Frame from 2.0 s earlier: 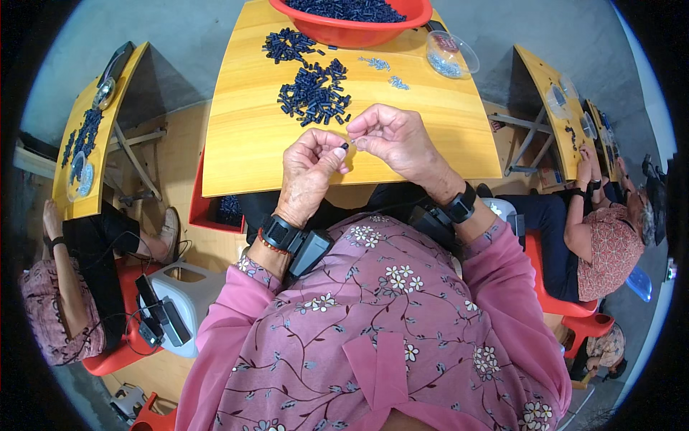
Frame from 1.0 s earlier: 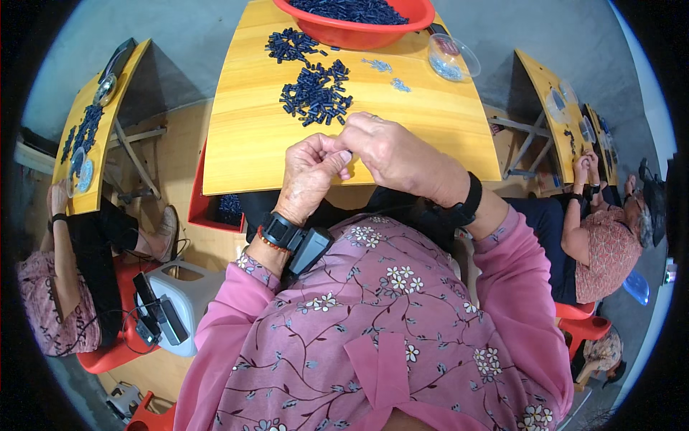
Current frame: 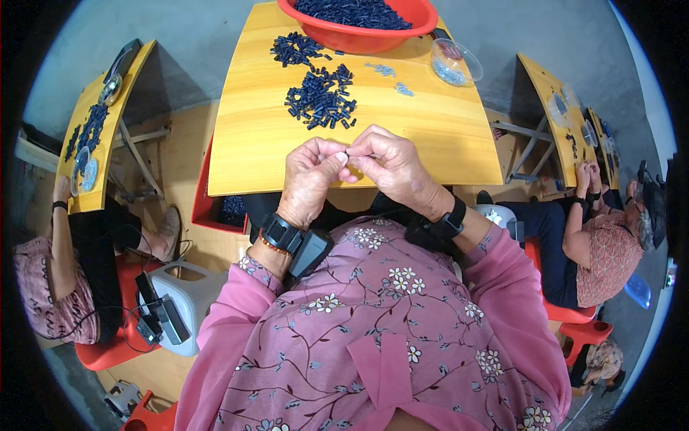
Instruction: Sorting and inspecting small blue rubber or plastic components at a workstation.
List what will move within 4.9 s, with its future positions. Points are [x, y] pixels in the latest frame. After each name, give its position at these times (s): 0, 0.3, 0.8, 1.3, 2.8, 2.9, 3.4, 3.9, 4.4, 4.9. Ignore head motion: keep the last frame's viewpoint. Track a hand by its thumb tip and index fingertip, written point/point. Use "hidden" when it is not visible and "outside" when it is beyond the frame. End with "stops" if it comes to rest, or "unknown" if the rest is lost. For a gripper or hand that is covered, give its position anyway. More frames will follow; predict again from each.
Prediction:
dark blue plastic sleeve: [346, 153] [338, 144] [336, 142] [345, 145] [345, 145] [345, 145] [345, 146] [346, 147] [351, 149] [316, 138]
left hand: [344, 155]/[345, 152] [337, 143]/[340, 138] [335, 144]/[336, 138] [343, 150]/[343, 143] [344, 149]/[345, 145] [344, 148]/[345, 145] [346, 152]/[346, 149] [340, 151]/[343, 149] [345, 150]/[349, 151] [347, 154]/[350, 155]
right hand: [354, 159]/[356, 157] [366, 131]/[362, 125] [368, 126]/[367, 120] [359, 134]/[352, 128] [355, 137]/[352, 135] [355, 137]/[352, 136] [355, 148]/[351, 146] [353, 157]/[344, 141] [350, 165]/[348, 148] [351, 168]/[360, 157]

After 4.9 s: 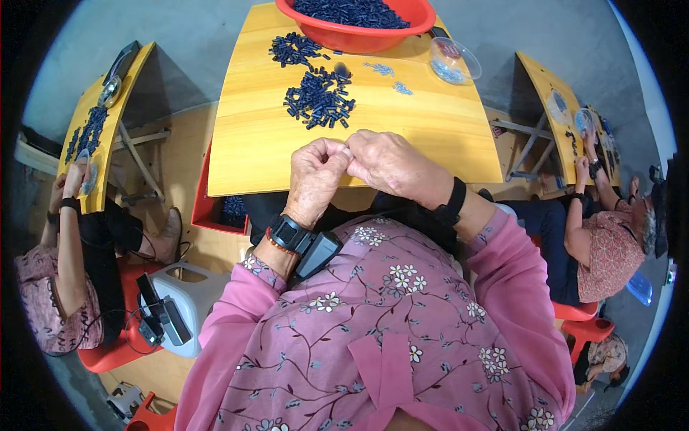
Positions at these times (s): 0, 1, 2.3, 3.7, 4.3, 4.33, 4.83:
dark blue plastic sleeve: [316, 137] [247, 119] hidden hidden hidden hidden hidden
dark blue plastic sleeve: hidden hidden hidden hidden [340, 138] [341, 139] [349, 150]
left hand: [346, 153]/[350, 154] [249, 125]/[245, 122] [177, 186]/[174, 183] [303, 129]/[300, 122] [332, 138]/[335, 126] [333, 139]/[336, 127] [337, 149]/[340, 142]
right hand: [351, 167]/[360, 156] [412, 122]/[411, 115] [416, 98]/[413, 93] [396, 144]/[390, 137] [380, 142]/[373, 136] stops

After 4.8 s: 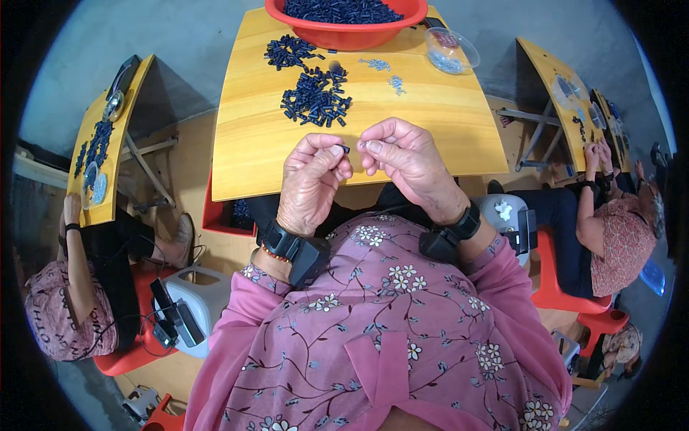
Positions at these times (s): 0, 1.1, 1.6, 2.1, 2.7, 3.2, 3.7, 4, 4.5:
dark blue plastic sleeve: [344, 149] [356, 150] [364, 160] [330, 139] [319, 137] [322, 137] [335, 139] stops
small dark plug insert: hidden hidden hidden hidden hidden [354, 116] [347, 134] [341, 134] [339, 135]
left hand: [333, 148]/[335, 141] [345, 156]/[344, 153] [358, 162]/[354, 161] [330, 143]/[329, 132] [323, 139]/[318, 133] [324, 138]/[323, 131] [333, 142]/[331, 135] [336, 144]/[334, 140] [337, 144]/[337, 139]
right hand: [373, 143]/[366, 137] [369, 156]/[361, 147] [376, 166]/[374, 162] [368, 110]/[363, 104] [355, 111]/[347, 108] [366, 119]/[364, 114] [356, 133]/[349, 129] [349, 131]/[341, 127] [348, 132]/[339, 131]

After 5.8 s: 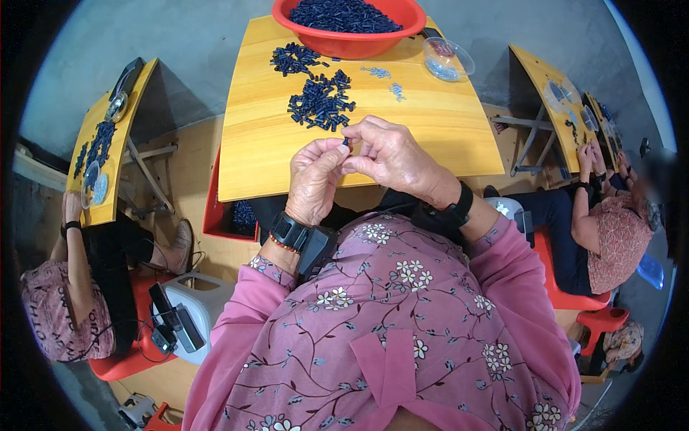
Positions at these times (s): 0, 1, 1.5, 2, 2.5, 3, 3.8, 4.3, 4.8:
dark blue plastic sleeve: [346, 142] [351, 149] [350, 146] [352, 148] [354, 147] [356, 148] [353, 146] [356, 150] [359, 154]
left hand: [340, 148]/[342, 145] [348, 151]/[349, 147] [345, 152]/[347, 148] [342, 150]/[350, 149] [344, 150]/[351, 149] [348, 150]/[354, 151] [343, 147]/[352, 150] [355, 155]/[359, 160] [355, 155]/[359, 157]
right hand: [355, 160]/[345, 135] [360, 144]/[362, 146] [362, 145]/[359, 145] [353, 163]/[346, 141] [362, 148]/[358, 133] [362, 142]/[360, 142] [354, 161]/[352, 139] [357, 175]/[368, 163] [355, 171]/[364, 161]

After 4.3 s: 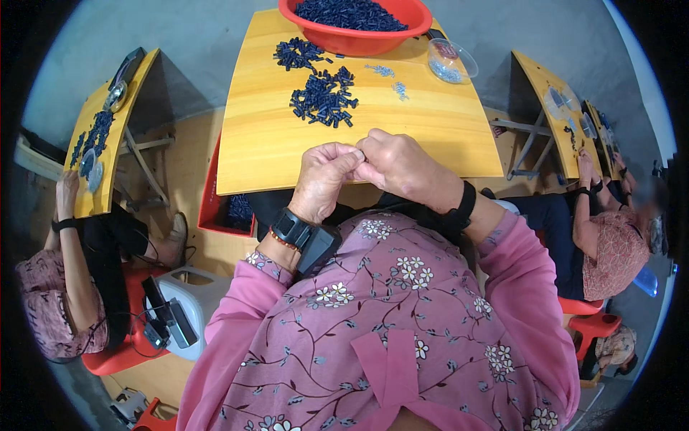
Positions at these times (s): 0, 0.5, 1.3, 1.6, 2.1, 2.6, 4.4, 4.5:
dark blue plastic sleeve: [359, 147] [361, 151] [249, 118] [179, 166] hidden hidden hidden hidden
left hand: [357, 152]/[361, 157] [357, 152]/[362, 154] [250, 121]/[244, 120] [181, 164]/[175, 167] [207, 137]/[198, 130] [340, 126]/[350, 119] [355, 148]/[349, 143] [356, 149]/[350, 144]
right hand: [359, 172]/[370, 160] [357, 168]/[366, 158] [394, 127]/[394, 121] [410, 104]/[405, 99] [409, 111]/[410, 113] [409, 129]/[406, 124] [377, 140]/[375, 133] [378, 142]/[375, 135]

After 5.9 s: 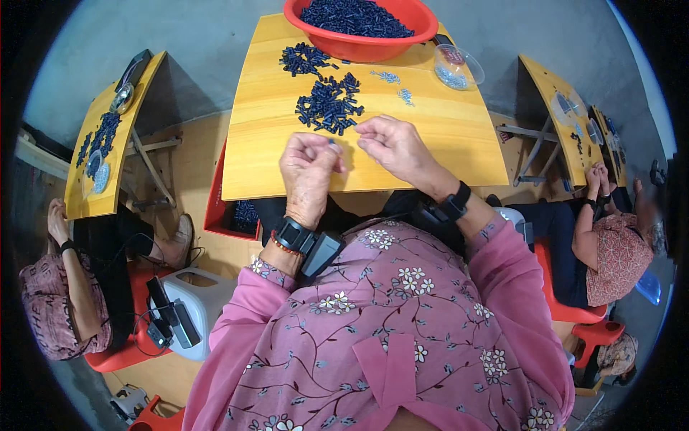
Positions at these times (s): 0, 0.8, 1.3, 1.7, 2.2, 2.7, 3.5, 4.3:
dark blue plastic sleeve: [332, 142] [297, 129] [344, 141] [355, 148] [354, 148] [355, 150] [356, 151] [363, 158]
left hand: [336, 147]/[327, 145] [303, 132]/[297, 128] [345, 147]/[344, 141] [355, 153]/[352, 147] [356, 153]/[352, 148] [358, 155]/[353, 150] [351, 157]/[355, 153] [361, 161]/[364, 163]
right hand: [366, 143]/[359, 138] [329, 131]/[329, 127] [366, 138]/[360, 134] [369, 142]/[364, 136] [367, 143]/[362, 137] [366, 148]/[360, 145] [360, 173]/[355, 144] [366, 176]/[364, 160]

